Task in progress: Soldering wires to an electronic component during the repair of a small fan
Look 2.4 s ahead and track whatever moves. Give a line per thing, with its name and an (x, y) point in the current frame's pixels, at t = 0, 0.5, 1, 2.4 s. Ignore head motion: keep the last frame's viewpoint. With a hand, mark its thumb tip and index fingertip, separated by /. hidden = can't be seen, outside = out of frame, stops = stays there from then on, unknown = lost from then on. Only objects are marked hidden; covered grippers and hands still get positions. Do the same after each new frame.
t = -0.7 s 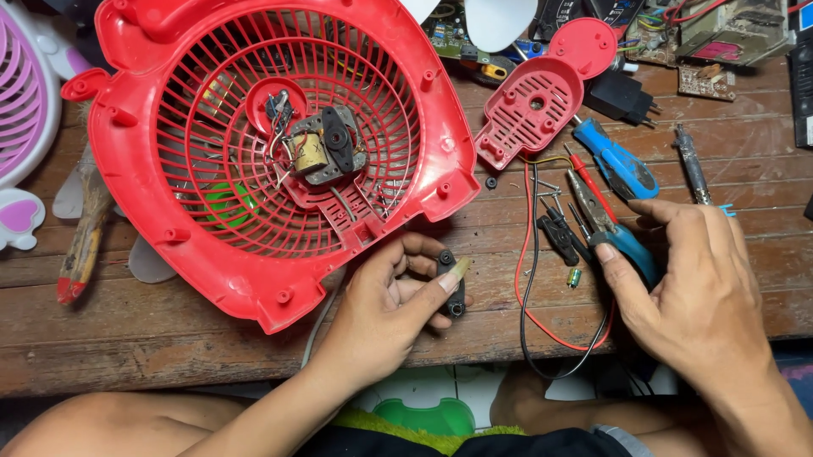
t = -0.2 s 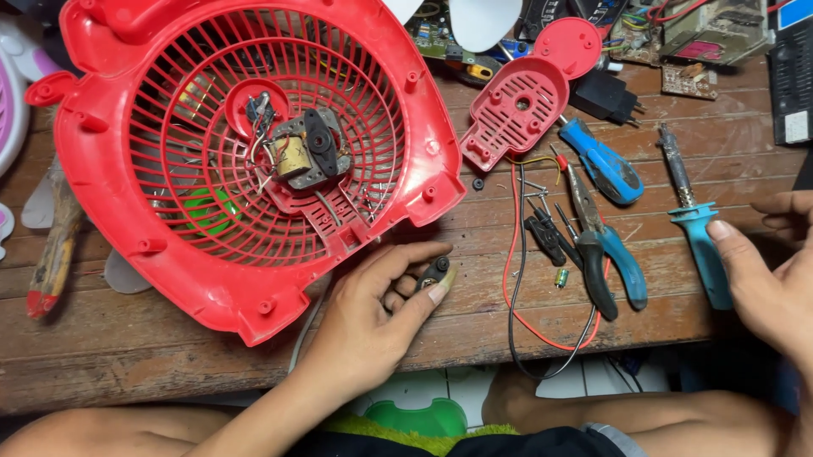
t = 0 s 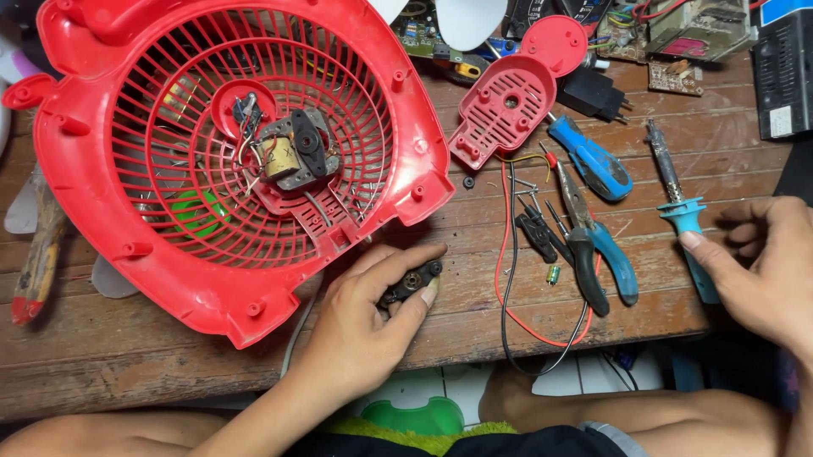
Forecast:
black plastic motor bracket: (412, 282) (423, 279) (425, 265) (425, 269)
soldering iron with light blue handle: (682, 212) (744, 198) (570, 277) (525, 277)
left hand: (430, 291)/(442, 250) (429, 290)/(432, 254) (424, 281)/(420, 267) (415, 274)/(420, 282)
right hand: (686, 236)/(726, 217) (733, 220)/(742, 206) (592, 294)/(592, 260) (560, 287)/(547, 256)

